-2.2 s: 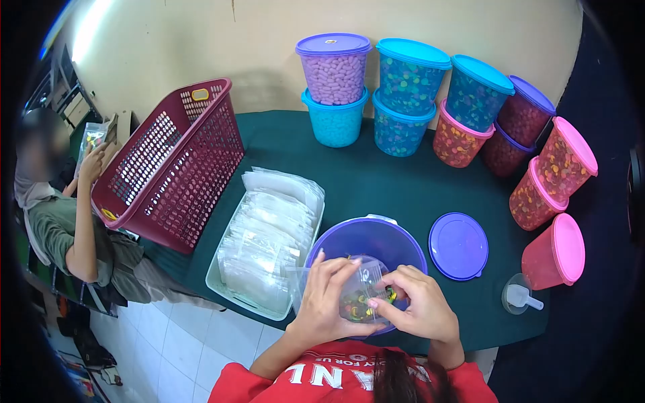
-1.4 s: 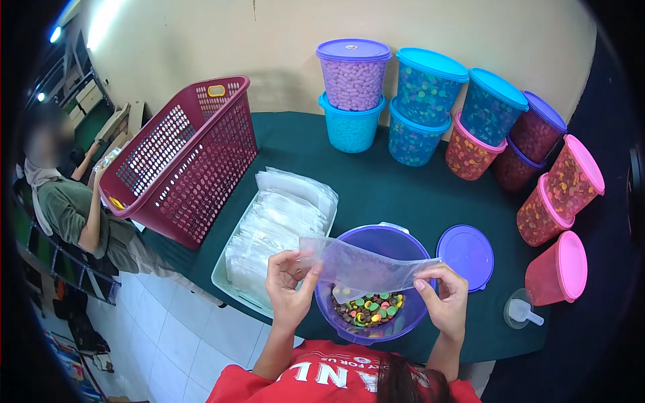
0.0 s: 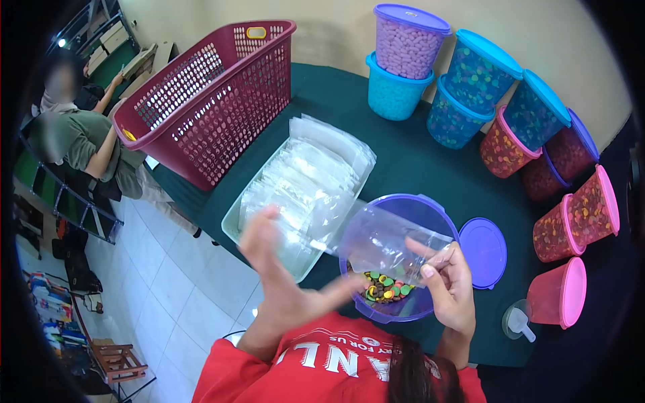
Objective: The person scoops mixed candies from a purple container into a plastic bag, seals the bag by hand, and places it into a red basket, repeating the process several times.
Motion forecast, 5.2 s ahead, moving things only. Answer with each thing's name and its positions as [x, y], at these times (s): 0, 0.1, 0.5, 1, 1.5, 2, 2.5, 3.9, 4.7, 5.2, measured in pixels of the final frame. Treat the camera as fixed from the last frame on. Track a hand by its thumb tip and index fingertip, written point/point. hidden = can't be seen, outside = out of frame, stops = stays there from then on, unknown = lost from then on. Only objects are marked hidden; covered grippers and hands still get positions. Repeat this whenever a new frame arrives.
clear plastic zip bag: [383, 245] [384, 263] [325, 276] [332, 295] [330, 294] [341, 266] [331, 255] [315, 272] [328, 264] [324, 265]
translucent plastic scoop: [374, 258] [374, 258] [374, 258] [371, 262] [431, 234] [446, 211] [453, 216] [458, 218] [393, 223] [386, 235]
large open purple candy container: [397, 259] [397, 259] [397, 259] [397, 259] [397, 259] [415, 245] [415, 252] [401, 253] stops
left hand: [360, 274]/[303, 217] [389, 317]/[405, 247] [337, 305]/[328, 240] [326, 330]/[342, 268] [316, 327]/[340, 266] [308, 252]/[354, 211] [298, 223]/[355, 201] [297, 268]/[335, 240] [319, 279]/[338, 230] [318, 283]/[330, 230]
right hand: [425, 267]/[431, 267] [408, 284]/[415, 281] [395, 226]/[399, 224] [391, 258]/[386, 251] [450, 229]/[454, 221] [463, 220]/[464, 229] [468, 227]/[473, 251] [473, 242]/[470, 244] [409, 233]/[409, 231] [403, 245]/[404, 245]

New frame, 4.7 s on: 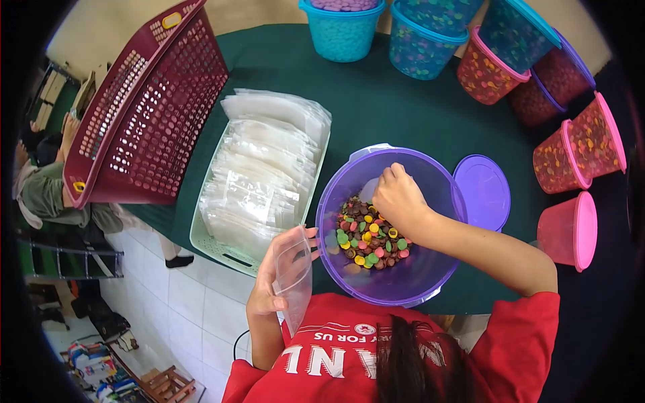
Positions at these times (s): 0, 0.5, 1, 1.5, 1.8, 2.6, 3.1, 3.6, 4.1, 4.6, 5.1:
clear plastic zip bag: [293, 279] [290, 278] [295, 276] [296, 278] [294, 275] [303, 296] [318, 301] [322, 297] [313, 303] [242, 366] [396, 212]
translucent plastic scoop: [370, 191] [364, 208] [358, 255] [361, 218] [373, 227] [384, 212] [361, 204] [368, 231] [375, 255] [389, 260] [469, 182]
left hand: [282, 308]/[298, 226] [284, 308]/[291, 228] [288, 309]/[298, 227] [290, 311]/[300, 230] [288, 304]/[298, 226] [302, 349]/[298, 251] [321, 349]/[322, 257] [320, 345]/[325, 253] [310, 364]/[310, 255] outside/[145, 279] [414, 232]/[373, 173]
right hand: [393, 199]/[392, 196] [387, 216]/[388, 214] [378, 258]/[380, 252] [382, 218]/[386, 216] [394, 227]/[397, 224] [402, 214]/[407, 208] [375, 201]/[377, 193] [373, 236]/[374, 231] [387, 243]/[385, 242] [401, 243]/[391, 242] [493, 170]/[480, 170]

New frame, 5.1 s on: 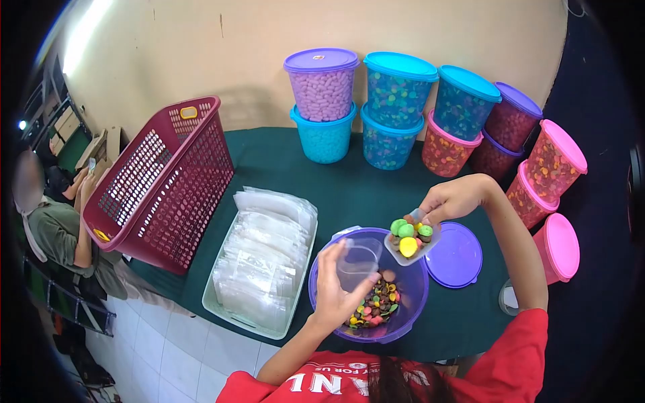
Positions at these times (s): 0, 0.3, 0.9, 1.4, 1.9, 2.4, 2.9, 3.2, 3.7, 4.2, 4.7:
clear plastic zip bag: [359, 264] [374, 270] [338, 273] [281, 319] [290, 321] [283, 320] [366, 278] [336, 284] [282, 292] [298, 338] [296, 336]
translucent plastic scoop: [411, 239] [399, 242] [417, 243] [350, 265] [374, 307] [367, 298] [400, 233] [392, 219] [373, 268] [343, 285] [343, 298]
left hand: [374, 277]/[341, 241] [391, 287]/[361, 243] [360, 294]/[318, 244] [290, 344]/[244, 275] [304, 350]/[258, 276] [261, 364]/[221, 276] [382, 289]/[342, 248] [382, 289]/[358, 253] [227, 280]/[261, 244] [258, 310]/[306, 304] [258, 303]/[306, 301]
right hand: [425, 226]/[420, 229] [421, 232]/[427, 228] [452, 239]/[455, 235] [359, 273]/[363, 268] [382, 299]/[380, 298] [381, 287]/[382, 289] [416, 218]/[421, 223] [392, 276]/[389, 263] [398, 269]/[400, 260] [355, 283]/[352, 276] [357, 285]/[358, 281]

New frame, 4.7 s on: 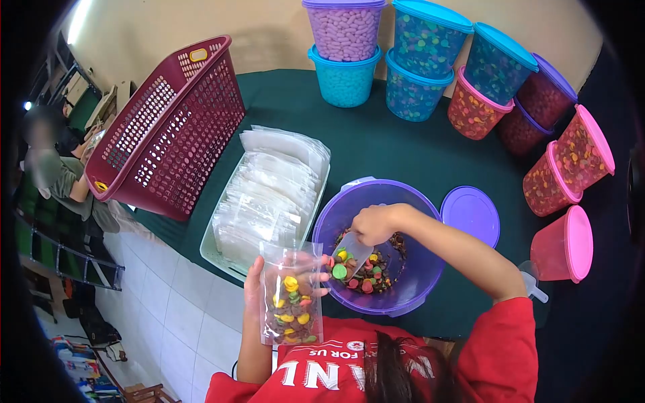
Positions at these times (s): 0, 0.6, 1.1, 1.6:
clear plastic zip bag: [291, 296] [358, 276] [381, 282] [379, 291]
translucent plastic scoop: [350, 255] [456, 181] [423, 200] [417, 217]
left hand: [252, 255]/[307, 256] [322, 207]/[400, 227] [365, 215]/[427, 237] [367, 226]/[418, 239]
right hand: [367, 241]/[369, 237] [481, 166]/[478, 171] [434, 175]/[442, 165] [433, 188]/[439, 182]

